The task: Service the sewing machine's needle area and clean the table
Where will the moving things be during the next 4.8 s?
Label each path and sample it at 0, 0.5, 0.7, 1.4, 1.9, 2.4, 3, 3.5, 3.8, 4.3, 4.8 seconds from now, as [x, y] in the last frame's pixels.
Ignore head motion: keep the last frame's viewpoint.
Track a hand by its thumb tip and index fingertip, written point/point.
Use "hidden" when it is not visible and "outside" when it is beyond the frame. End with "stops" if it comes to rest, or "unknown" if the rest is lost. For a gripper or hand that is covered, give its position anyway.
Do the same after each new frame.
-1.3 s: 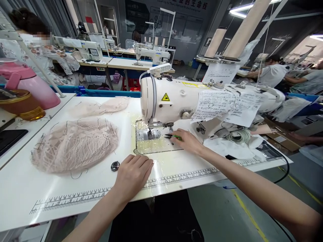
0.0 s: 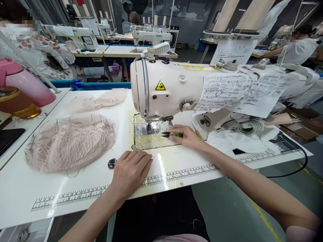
green thread snips: [173, 134] [177, 139] [177, 138] [175, 135] [174, 135] [177, 134] [184, 146] [180, 144] [178, 144] [196, 138] [198, 144]
short clear yellowish tape strip: [158, 154] [158, 154] [158, 154] [158, 154] [158, 154] [158, 154] [158, 154] [158, 154] [160, 151] [159, 160] [162, 159]
left hand: [150, 158]/[152, 158] [152, 156]/[155, 154] [150, 154]/[153, 152] [162, 143]/[163, 143] [159, 136]/[164, 131] [162, 134]/[161, 135] [166, 135]/[162, 138] [166, 135]/[163, 136] [169, 142]/[165, 137] [166, 137]/[164, 144] [164, 134]/[163, 138]
right hand: [169, 136]/[164, 132] [174, 139]/[167, 135] [174, 139]/[168, 135] [173, 138]/[167, 135] [174, 137]/[168, 134] [179, 135]/[172, 132] [185, 145]/[179, 139] [183, 143]/[176, 139] [182, 142]/[177, 138] [198, 138]/[191, 132] [200, 144]/[196, 135]

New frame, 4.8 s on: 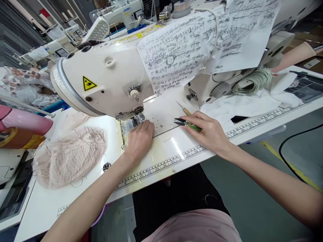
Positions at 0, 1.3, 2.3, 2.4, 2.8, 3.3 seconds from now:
green thread snips: [188, 124] [173, 126] stops
short clear yellowish tape strip: [153, 151] [118, 157] [115, 164] [115, 165] [112, 168] [106, 161]
left hand: [147, 126]/[149, 129] [139, 126]/[141, 129] [124, 139]/[124, 146] [124, 138]/[124, 145] [122, 140]/[123, 146] [122, 142]/[120, 147]
right hand: [185, 125]/[180, 117] [146, 136]/[141, 139] [138, 129]/[138, 134] [137, 130]/[138, 134] [134, 130]/[137, 133] [133, 145]/[131, 150]

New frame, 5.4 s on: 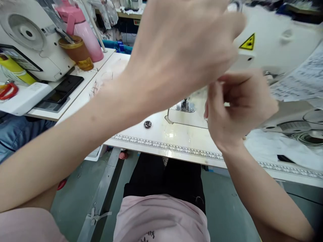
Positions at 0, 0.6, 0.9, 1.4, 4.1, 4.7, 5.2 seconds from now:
short clear yellowish tape strip: [203, 95] [191, 131] [206, 137] [204, 167] hidden hidden hidden
long clear yellowish tape sheet: [175, 86] [175, 86] [175, 86] [175, 86] [175, 86] [174, 91] [172, 94]
right hand: [219, 73]/[212, 77] [198, 143]/[210, 127] [236, 156]/[237, 134] [220, 165]/[215, 149] unknown

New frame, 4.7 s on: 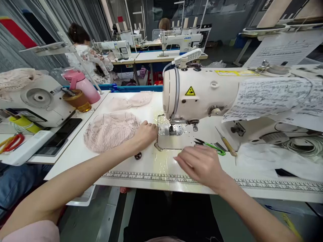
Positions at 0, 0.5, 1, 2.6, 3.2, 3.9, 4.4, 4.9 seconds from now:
long clear yellowish tape sheet: [157, 122] [156, 125] [155, 123] [165, 107] [166, 107] [206, 114] [211, 124] [212, 131]
left hand: [153, 130]/[153, 135] [152, 130]/[151, 134] [152, 129]/[151, 131] [163, 92]/[164, 95] [169, 105]/[168, 105] unknown
right hand: [176, 156]/[182, 162] [157, 132]/[156, 132] [156, 127]/[156, 130] unknown

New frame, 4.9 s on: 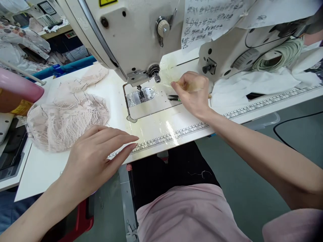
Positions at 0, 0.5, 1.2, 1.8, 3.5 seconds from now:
long clear yellowish tape sheet: [179, 75] [199, 73] [259, 75] hidden [265, 186]
left hand: [133, 145]/[138, 141] [131, 146]/[136, 143] [138, 150]/[145, 147] outside/[316, 166] [264, 190]/[266, 179]
right hand: [172, 84]/[181, 91] [205, 72]/[212, 87] [277, 84]/[292, 96] unknown

